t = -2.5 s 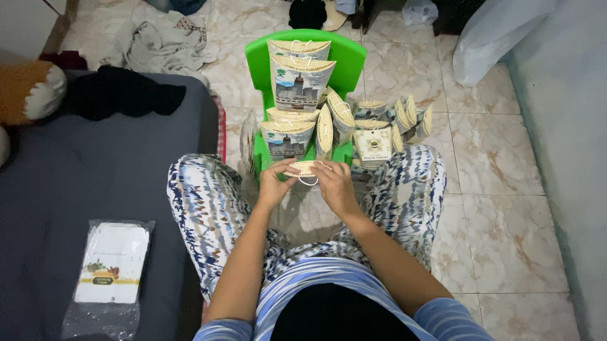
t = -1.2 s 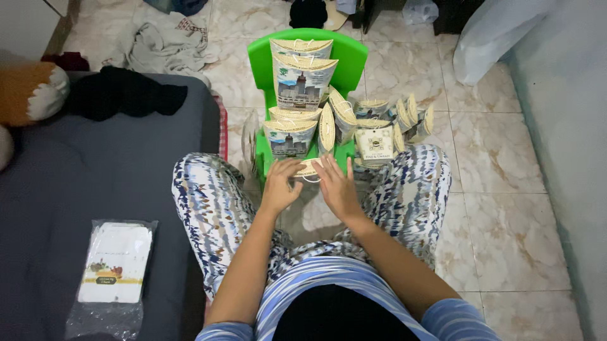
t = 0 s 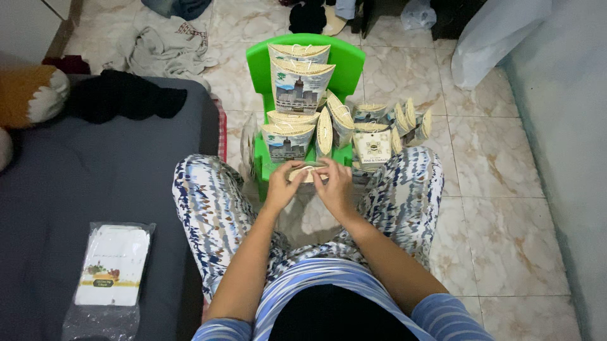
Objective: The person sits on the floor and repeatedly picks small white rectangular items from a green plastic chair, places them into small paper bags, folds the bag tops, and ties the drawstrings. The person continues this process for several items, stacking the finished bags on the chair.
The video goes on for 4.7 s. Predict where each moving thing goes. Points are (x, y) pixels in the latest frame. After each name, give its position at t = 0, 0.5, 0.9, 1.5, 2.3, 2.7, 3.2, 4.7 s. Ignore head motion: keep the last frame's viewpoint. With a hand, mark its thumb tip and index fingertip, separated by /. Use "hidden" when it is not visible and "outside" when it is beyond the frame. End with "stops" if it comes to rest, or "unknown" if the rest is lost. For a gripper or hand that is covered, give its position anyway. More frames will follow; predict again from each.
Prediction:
cream printed gift box with white cord handles: (308, 175) (313, 180) (312, 193) (311, 198) (319, 197) (318, 205) (317, 197) (308, 174)
left hand: (303, 172)/(302, 166) (305, 173)/(301, 168) (311, 177)/(307, 171) (305, 177)/(301, 173) (315, 186)/(309, 184) (318, 186)/(316, 181) (311, 178)/(310, 174) (304, 183)/(304, 164)
right hand: (313, 172)/(320, 158) (314, 173)/(321, 164) (319, 174)/(320, 167) (320, 180)/(315, 177) (320, 182)/(318, 186) (329, 174)/(328, 179) (326, 172)/(322, 164) (325, 182)/(317, 159)

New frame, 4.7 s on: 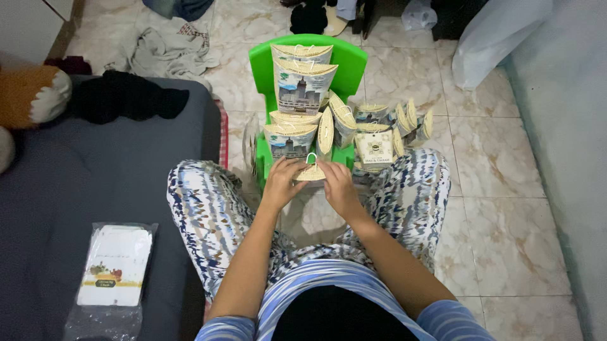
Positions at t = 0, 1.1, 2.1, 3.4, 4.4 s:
left hand: (306, 184)/(306, 165) (297, 168)/(292, 159) (302, 170)/(302, 165) (296, 164)/(302, 164) (303, 167)/(297, 164)
right hand: (327, 182)/(319, 160) (327, 177)/(324, 170) (328, 167)/(329, 162) (328, 165)/(326, 163) (325, 167)/(333, 155)

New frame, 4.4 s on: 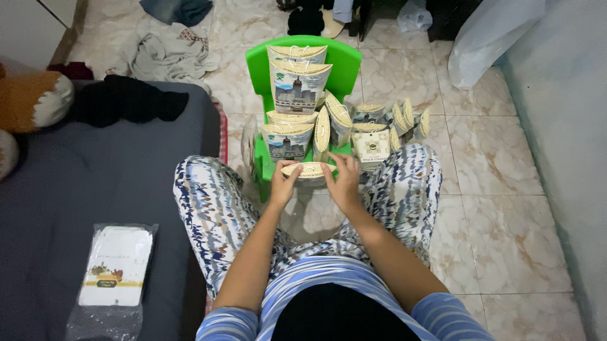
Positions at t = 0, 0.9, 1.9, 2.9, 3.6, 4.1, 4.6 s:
cream printed gift box with white cord handles: (308, 172) (304, 174) (312, 189) (296, 177) (298, 177) (302, 171) (297, 106)
left hand: (301, 167)/(295, 165) (301, 167)/(297, 166) (312, 183)/(306, 178) (291, 163)/(286, 165) (290, 161)/(286, 165) (264, 151)/(270, 147) (262, 116)/(257, 112)
right hand: (323, 166)/(330, 155) (314, 171)/(315, 168) (324, 169)/(324, 165) (307, 190)/(312, 168) (306, 189)/(312, 168) (311, 182)/(319, 160) (309, 113)/(320, 88)

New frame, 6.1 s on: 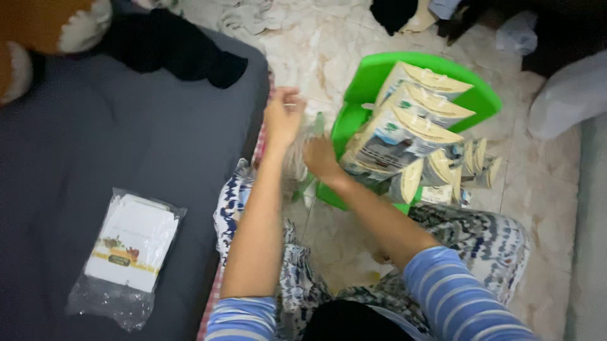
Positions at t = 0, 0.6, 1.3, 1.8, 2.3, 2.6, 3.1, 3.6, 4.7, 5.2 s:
cream printed folding gift box with white flaps: hidden hidden hidden hidden hidden hidden (344, 177) (422, 257) (409, 241) (396, 238)
left hand: (302, 101)/(296, 91) (319, 99)/(311, 89) (319, 101)/(312, 91) (273, 102)/(269, 96) (265, 104)/(259, 98) (275, 106)/(268, 100) (306, 120)/(309, 100) (415, 304)/(429, 222) (424, 277)/(413, 216) (401, 244)/(393, 215)
right hand: (307, 152)/(310, 151) (293, 129)/(297, 118) (296, 126)/(300, 120) (310, 145)/(312, 146) (309, 140)/(312, 139) (312, 140)/(315, 130) (367, 165)/(380, 146) (452, 237)/(464, 217) (412, 258)/(418, 213) (406, 247)/(421, 217)

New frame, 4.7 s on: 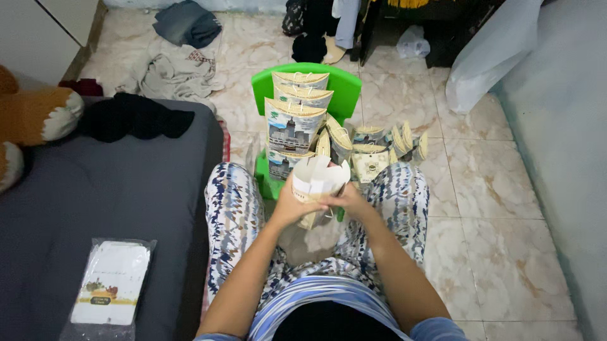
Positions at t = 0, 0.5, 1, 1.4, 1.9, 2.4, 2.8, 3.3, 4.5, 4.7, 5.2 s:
cream printed folding gift box with white flaps: (316, 188) (311, 192) (311, 191) (310, 184) (310, 180) (312, 182) (314, 182) (314, 174) (309, 183) (306, 180) (307, 178)
left hand: (327, 207)/(309, 166) (315, 194)/(305, 176) (311, 196)/(306, 181) (314, 201)/(302, 173) (313, 202)/(296, 169) (312, 199)/(302, 174) (311, 198)/(302, 174) (320, 197)/(295, 166) (318, 207)/(297, 167) (318, 205)/(290, 161) (317, 203)/(288, 159)
right hand: (322, 200)/(324, 169) (317, 194)/(326, 170) (317, 191)/(322, 179) (315, 197)/(322, 177) (305, 207)/(315, 184) (309, 201)/(313, 180) (311, 196)/(315, 191) (305, 210)/(343, 172) (333, 196)/(348, 181) (311, 207)/(323, 186) (309, 205)/(319, 182)

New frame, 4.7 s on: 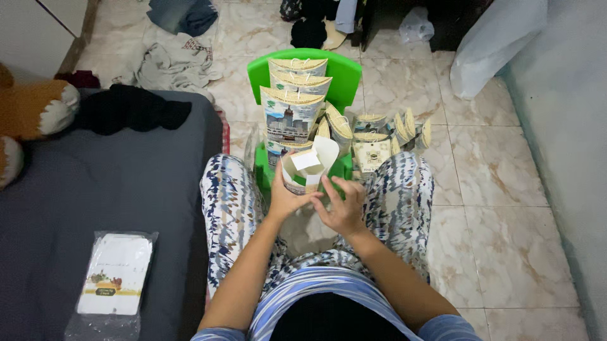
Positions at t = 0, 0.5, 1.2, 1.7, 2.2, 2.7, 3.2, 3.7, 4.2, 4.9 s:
cream printed folding gift box with white flaps: (308, 170) (309, 169) (313, 171) (309, 179) (322, 180) (314, 180) stops
left hand: (321, 196)/(292, 152) (319, 194)/(290, 150) (318, 193)/(295, 150) (312, 198)/(292, 157) (308, 187)/(289, 153) (307, 175)/(304, 173) (310, 172)/(304, 169) (301, 176)/(294, 166) (308, 179)/(302, 174) (309, 178)/(304, 167)
right hand: (313, 198)/(325, 177) (311, 196)/(321, 172) (316, 191)/(317, 176) (331, 188)/(352, 155) (320, 188)/(342, 158) (318, 187)/(331, 171) (332, 173)/(333, 174) (324, 180)/(329, 178) (326, 179)/(333, 180) (326, 178)/(324, 174)

